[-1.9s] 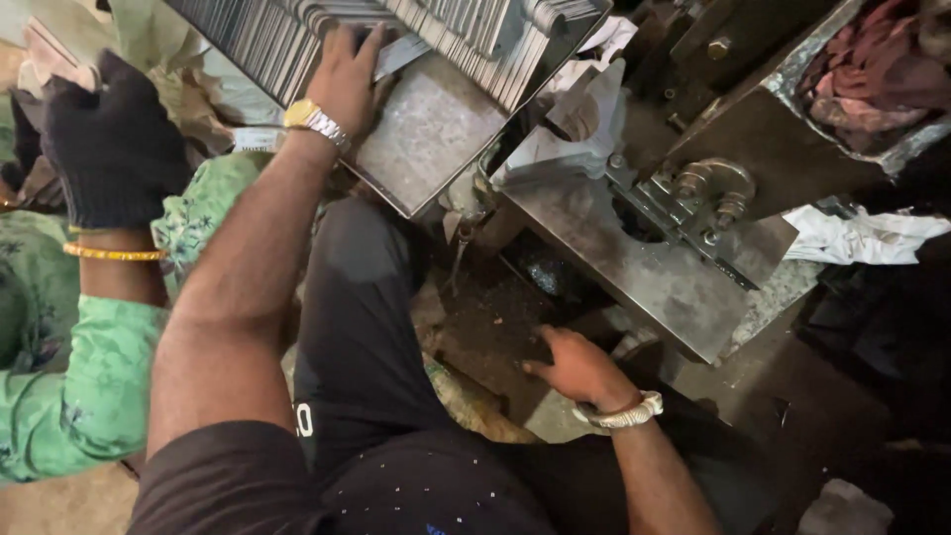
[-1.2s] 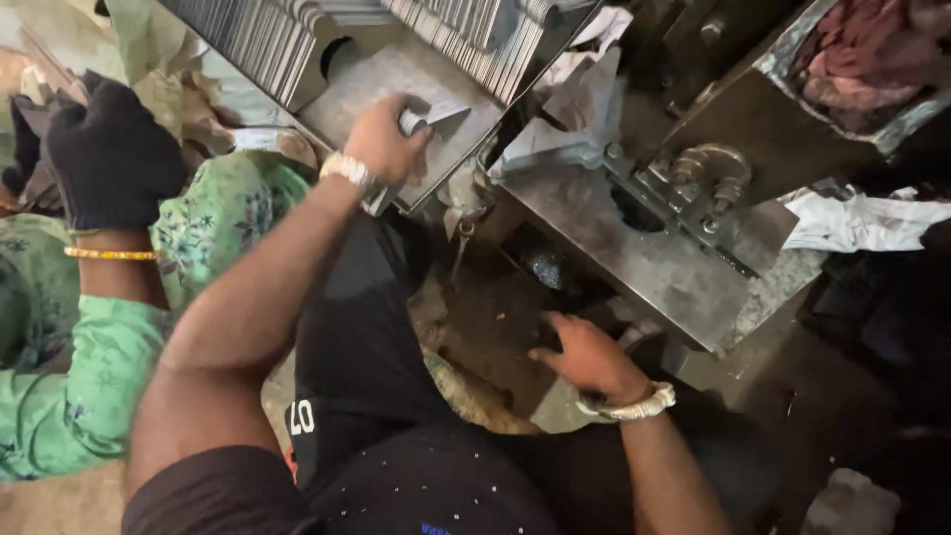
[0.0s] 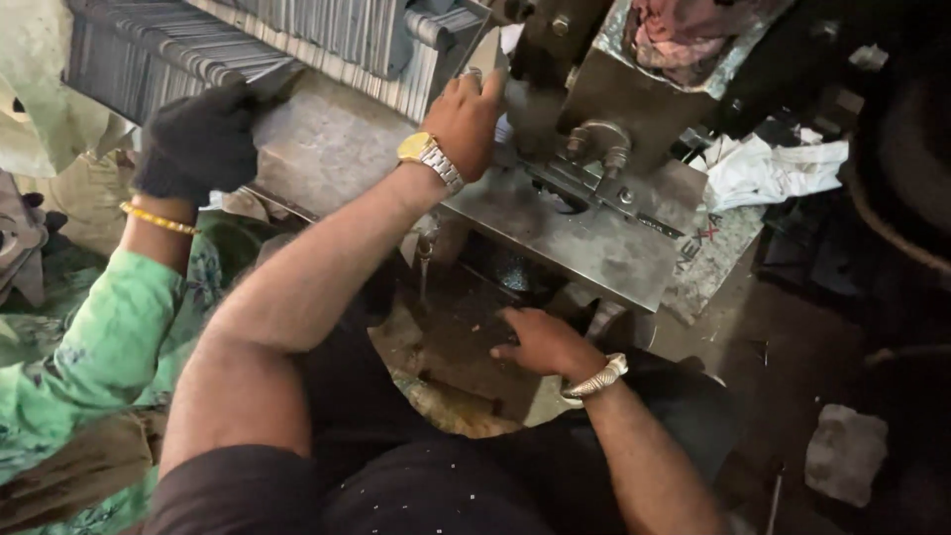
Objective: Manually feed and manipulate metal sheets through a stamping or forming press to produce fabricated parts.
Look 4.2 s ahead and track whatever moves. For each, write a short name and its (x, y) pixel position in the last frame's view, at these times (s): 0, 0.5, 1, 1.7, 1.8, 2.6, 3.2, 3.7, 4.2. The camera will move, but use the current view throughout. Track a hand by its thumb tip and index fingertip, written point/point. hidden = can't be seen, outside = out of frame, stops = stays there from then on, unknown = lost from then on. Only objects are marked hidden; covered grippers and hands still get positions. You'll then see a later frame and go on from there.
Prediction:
small stack of notched metal plates: (483, 71) (485, 95) (475, 105) (481, 112) stops
flat notched metal plate: hidden hidden hidden hidden hidden (549, 229) (559, 216) (560, 216) (550, 262)
left hand: (487, 120)/(497, 75) (463, 159)/(466, 121) (454, 167)/(470, 116) (463, 144)/(474, 121) (469, 143)/(474, 124) (526, 277)/(542, 259) (540, 266)/(550, 243) (541, 266)/(553, 240) (451, 234)/(468, 172)
right hand: (495, 355)/(502, 313) (495, 358)/(501, 316) (492, 366)/(498, 328) (469, 356)/(481, 311) (472, 357)/(485, 315) (511, 391)/(526, 350) (541, 298)/(550, 272) (568, 264)/(559, 229) (555, 262)/(551, 262)

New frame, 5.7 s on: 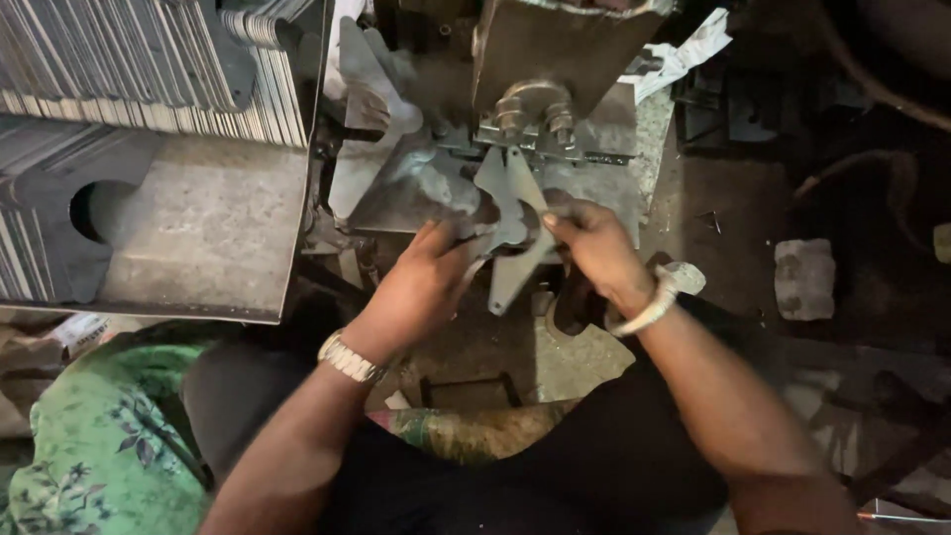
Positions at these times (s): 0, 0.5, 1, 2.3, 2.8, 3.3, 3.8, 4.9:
flat notched metal plate: (535, 226) (633, 190) (617, 159) (621, 160) (621, 160) hidden hidden hidden
flat notched metal plate: (502, 211) (522, 215) (520, 202) (519, 221) (521, 219) (630, 208) (620, 164) (623, 162)
flat notched metal plate: hidden hidden hidden hidden (438, 162) (522, 213) (528, 210) (519, 222)
left hand: (472, 279)/(484, 243) (505, 280)/(515, 243) (497, 268)/(514, 223) (384, 182)/(375, 140) (424, 254)/(429, 213) (500, 273)/(510, 245) (503, 270)/(515, 230) (378, 189)/(376, 142)
right hand: (547, 217)/(543, 219) (646, 183)/(642, 186) (621, 142)/(630, 138) (522, 185)/(518, 208) (527, 186)/(518, 200) (640, 204)/(635, 196) (630, 150)/(639, 140) (523, 189)/(515, 205)

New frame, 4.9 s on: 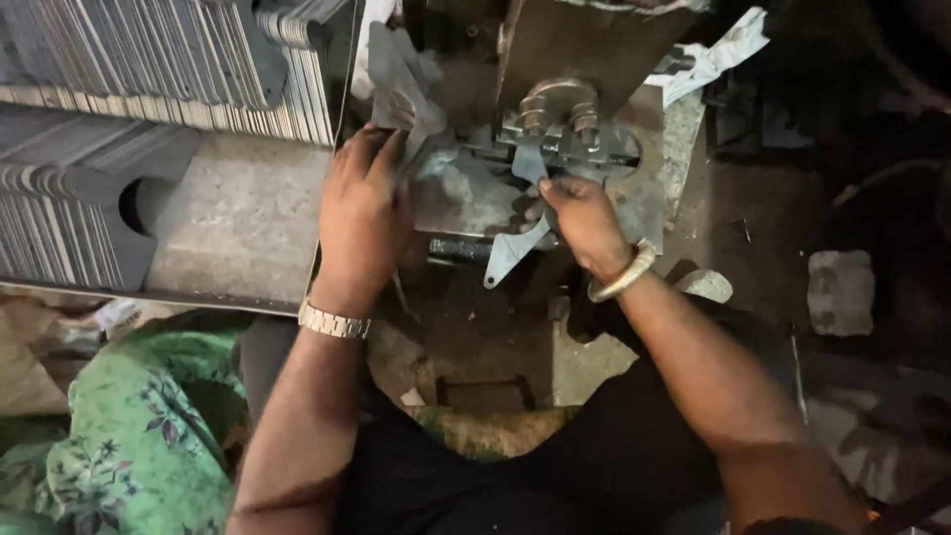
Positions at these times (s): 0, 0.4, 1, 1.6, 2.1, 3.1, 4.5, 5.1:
flat notched metal plate: (538, 215) (536, 215) (644, 210) (639, 169) (642, 165) (648, 153) hidden hidden
flat notched metal plate: hidden (446, 147) (549, 212) (544, 209) (528, 220) (549, 214) (650, 161) (655, 165)
flat notched metal plate: hidden hidden hidden hidden hidden hidden (551, 211) (540, 230)
left hand: (397, 176)/(396, 129) (434, 223)/(436, 183) (521, 293)/(542, 249) (516, 274)/(538, 231) (531, 281)/(538, 247) (398, 182)/(397, 138) (536, 273)/(541, 236) (534, 298)/(542, 268)
right hand: (543, 181)/(534, 198) (543, 181)/(532, 193) (662, 202)/(661, 197) (655, 144)/(658, 138) (565, 253)/(546, 214) (562, 189)/(553, 198) (659, 149)/(683, 137) (560, 277)/(543, 245)

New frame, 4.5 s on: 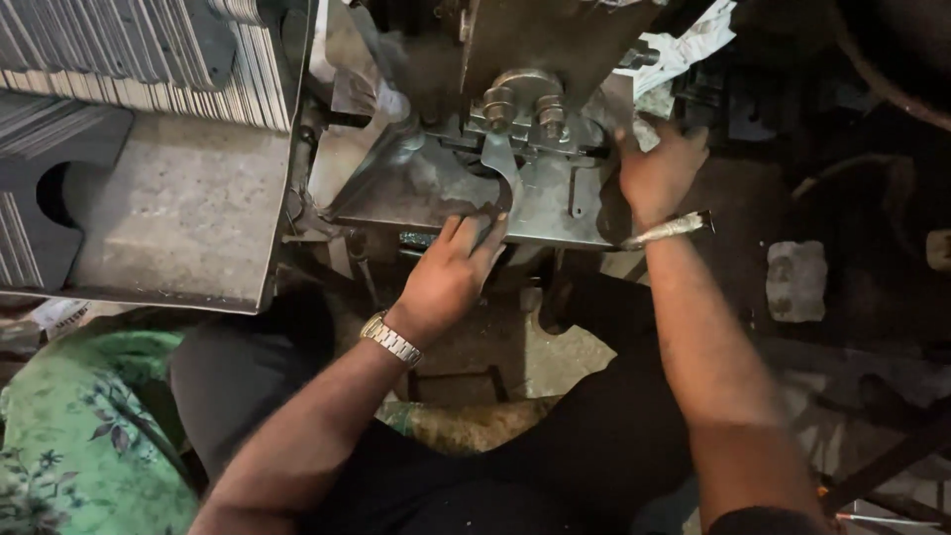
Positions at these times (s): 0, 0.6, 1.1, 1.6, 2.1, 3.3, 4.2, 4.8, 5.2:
flat notched metal plate: (510, 190) (497, 207) (507, 201) (507, 201) (569, 220) (617, 156) (617, 156) hidden hidden
flat notched metal plate: hidden hidden hidden hidden (499, 192) (512, 231) (512, 204) (614, 192) (607, 159)
left hand: (497, 254)/(502, 217) (494, 279)/(500, 248) (363, 150)/(353, 114) (361, 153)/(358, 114) (481, 261)/(494, 225) (504, 290)/(505, 245) (377, 174)/(374, 134) (490, 260)/(502, 222) (488, 261)/(506, 217)
right hand: (621, 133)/(645, 122) (519, 257)/(502, 224) (517, 177)/(506, 190) (517, 173)/(503, 183) (591, 205)/(586, 202) (526, 270)/(514, 245) (519, 173)/(508, 186) (631, 186)/(630, 183) (623, 134)/(631, 131)

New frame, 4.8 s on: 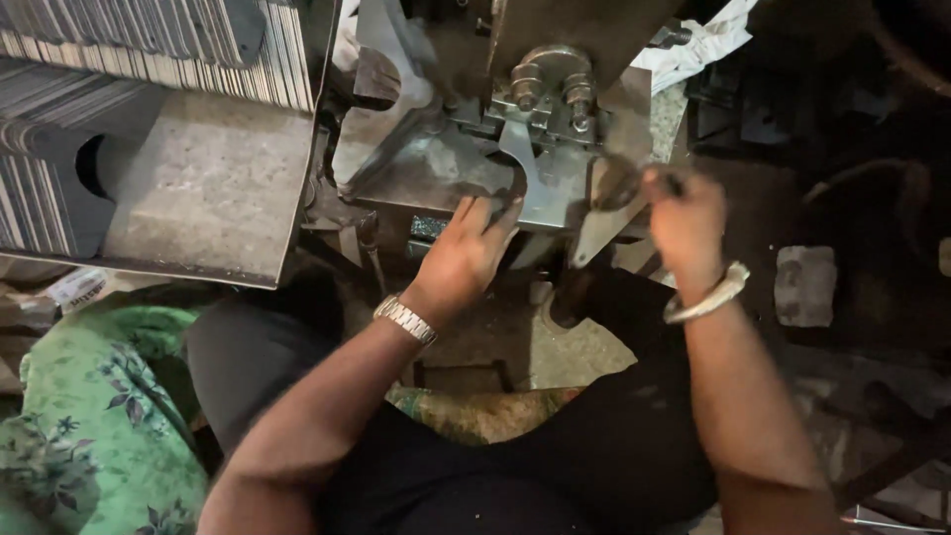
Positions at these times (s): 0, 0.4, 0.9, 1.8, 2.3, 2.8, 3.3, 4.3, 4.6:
flat notched metal plate: (627, 181) (620, 149) (637, 143) (637, 143) (637, 143) hidden hidden hidden hidden
flat notched metal plate: (528, 178) (537, 178) (527, 183) (519, 190) (528, 202) (642, 158) (626, 133) stops
flat notched metal plate: hidden hidden hidden hidden (514, 179) (534, 185) (534, 184) (522, 194) (520, 195)
left hand: (504, 243)/(518, 206) (502, 245)/(522, 201) (517, 247)/(522, 213) (380, 147)/(380, 103) (461, 251)/(481, 217) (514, 245)/(522, 205) (516, 248)/(525, 210) (389, 148)/(377, 104) (371, 146)/(372, 97)
right hand: (644, 175)/(643, 172) (638, 124)/(645, 121) (549, 234)/(538, 188) (532, 158)/(523, 165) (547, 180)/(539, 183) (663, 147)/(663, 145) (619, 163)/(638, 142) (534, 162)/(520, 183) (533, 167)/(521, 179)

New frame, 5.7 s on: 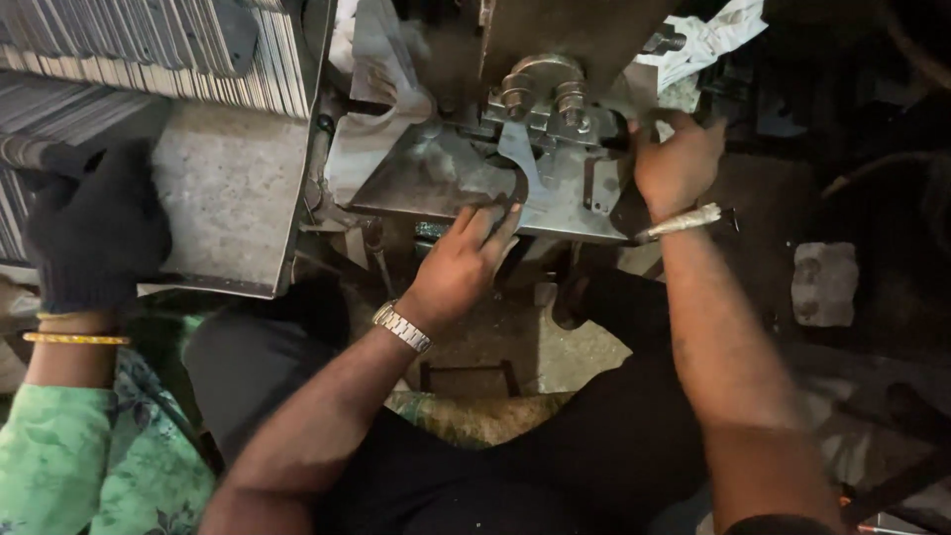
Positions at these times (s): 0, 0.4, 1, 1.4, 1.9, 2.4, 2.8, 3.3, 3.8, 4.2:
flat notched metal plate: (528, 178) (523, 182) (530, 209) (524, 192) (542, 209) (639, 147) (633, 143) stops
flat notched metal plate: hidden hidden hidden hidden (518, 191) (530, 183) (529, 185) (513, 237) (525, 191) (524, 192)
left hand: (509, 250)/(516, 208) (506, 254)/(516, 215) (380, 163)/(362, 114) (364, 156)/(362, 108) (470, 265)/(488, 231) (512, 247)/(518, 209) (505, 252)/(515, 209) (504, 271)/(504, 225) (373, 150)/(366, 111) (361, 156)/(363, 110)
right hand: (633, 125)/(654, 116) (543, 242)/(529, 195) (541, 181)/(527, 200) (533, 160)/(523, 173) (558, 184)/(550, 184) (662, 139)/(667, 136) (646, 145)/(663, 132) (539, 265)/(529, 242) (534, 161)/(521, 176) (534, 163)/(519, 174)

